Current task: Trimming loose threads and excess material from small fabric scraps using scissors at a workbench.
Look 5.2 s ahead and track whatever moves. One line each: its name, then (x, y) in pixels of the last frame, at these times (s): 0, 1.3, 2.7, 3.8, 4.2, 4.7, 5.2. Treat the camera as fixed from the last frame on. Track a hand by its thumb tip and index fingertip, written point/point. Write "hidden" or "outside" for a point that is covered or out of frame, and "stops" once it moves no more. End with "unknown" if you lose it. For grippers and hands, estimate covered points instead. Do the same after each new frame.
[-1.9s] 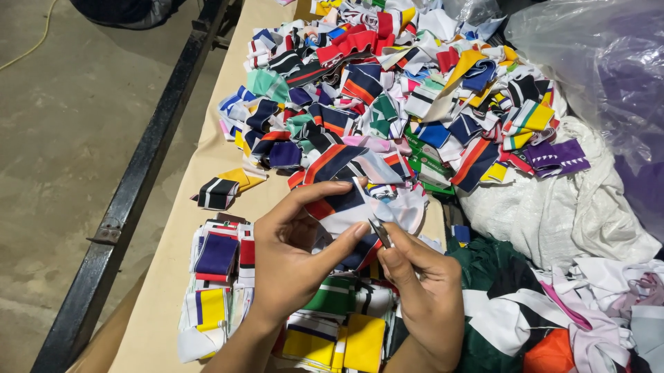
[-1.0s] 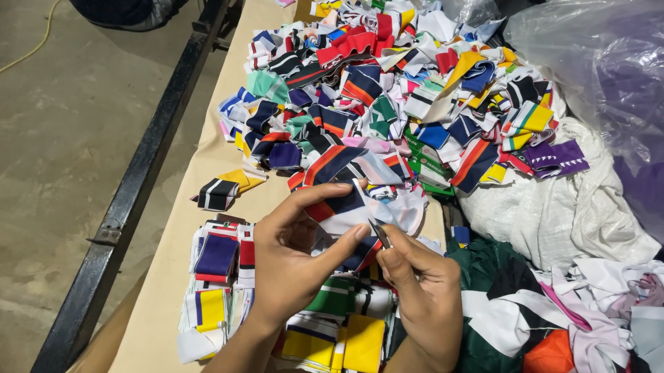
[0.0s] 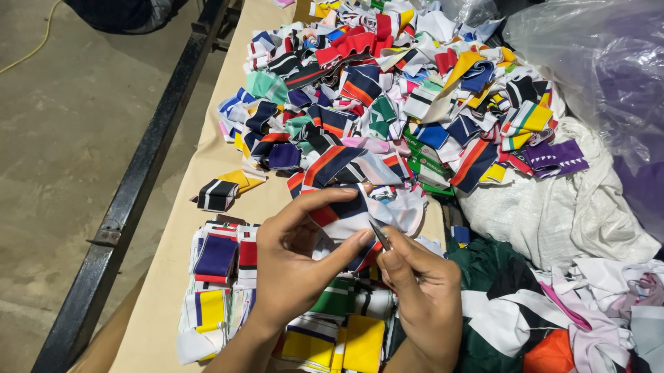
navy, orange and white striped fabric scrap: (345, 212) (351, 219) (353, 226) stops
left hand: (369, 234)/(353, 194) (376, 240)/(365, 202) (368, 229)/(366, 210) (373, 237)/(362, 206) stops
right hand: (388, 250)/(374, 236) (391, 247)/(385, 219) (397, 245)/(376, 213) (394, 251)/(390, 223) (393, 249)/(384, 221) stops

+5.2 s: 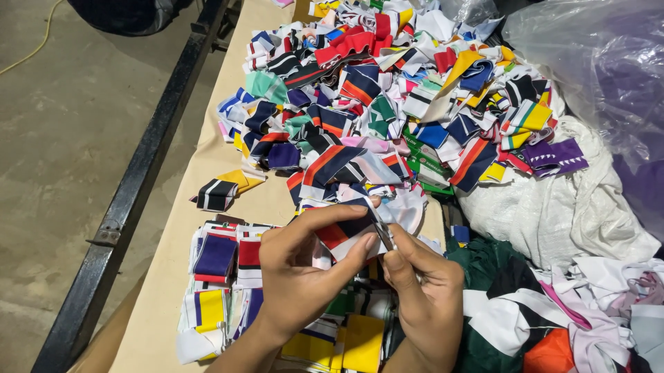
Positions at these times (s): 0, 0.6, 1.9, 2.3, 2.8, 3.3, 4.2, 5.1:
navy, orange and white striped fabric scrap: (350, 231) (349, 231) (352, 235) (356, 238) (363, 239) (361, 239) (356, 237) (349, 226)
small thread snips: (386, 239) (386, 238) (390, 241) (392, 242) (395, 241) (398, 246) (392, 245) (392, 239)
left hand: (372, 239)/(360, 211) (372, 239)/(360, 210) (380, 249)/(365, 212) (385, 255)/(373, 214) (387, 255)/(375, 213) (387, 259)/(377, 208) (385, 249)/(372, 205) (373, 235)/(367, 207)
right hand: (390, 252)/(384, 220) (388, 251)/(378, 219) (394, 252)/(383, 231) (394, 254)/(378, 240) (396, 253)/(383, 232) (408, 252)/(375, 251) (397, 257)/(388, 228) (397, 254)/(392, 226)

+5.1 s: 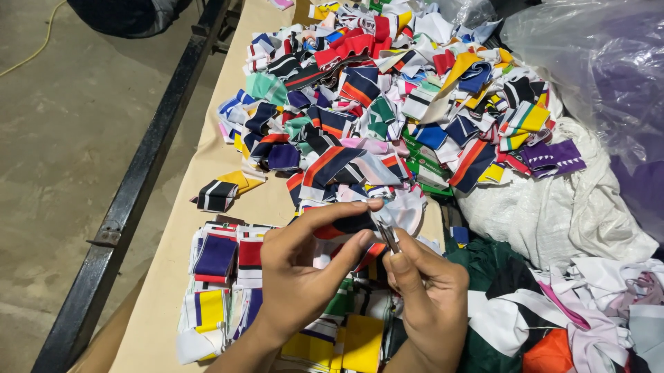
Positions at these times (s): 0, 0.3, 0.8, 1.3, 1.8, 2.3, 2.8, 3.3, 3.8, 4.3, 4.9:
left hand: (371, 235)/(365, 207) (369, 237)/(357, 204) (365, 232)/(347, 201) (369, 238)/(351, 199) (371, 238)/(352, 203) (372, 241)/(352, 204) (374, 242)/(353, 204) (376, 245)/(358, 207) (382, 252)/(363, 210) (386, 254)/(365, 212) (376, 245)/(364, 212)

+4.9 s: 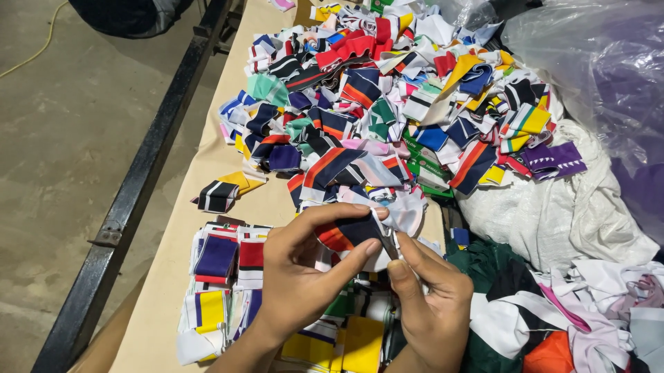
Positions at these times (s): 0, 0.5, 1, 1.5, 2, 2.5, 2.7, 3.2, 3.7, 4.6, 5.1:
navy, orange and white striped fabric scrap: (350, 233) (351, 233) (352, 235) (353, 235) (353, 235) (359, 239) (360, 240) (358, 237) (344, 227) (366, 235) (361, 240)
small thread snips: (391, 247) (392, 245) (391, 246) (392, 246) (392, 244) (396, 243) (395, 244) (398, 244) (411, 226) (425, 258) (421, 258)
left hand: (377, 245)/(366, 212) (378, 246)/(366, 211) (380, 249)/(371, 212) (381, 250)/(369, 212) (383, 252)/(369, 211) (387, 254)/(377, 214) (389, 258)/(380, 214) (384, 253)/(377, 209) (363, 234)/(352, 196) (385, 246)/(385, 214) (384, 248)/(382, 235)
right hand: (394, 262)/(394, 233) (393, 257)/(385, 236) (393, 261)/(390, 234) (393, 260)/(388, 235) (396, 259)/(391, 234) (401, 256)/(394, 233) (398, 259)/(394, 233) (404, 257)/(392, 228) (412, 241)/(415, 215) (399, 249)/(401, 250) (398, 251)/(397, 250)

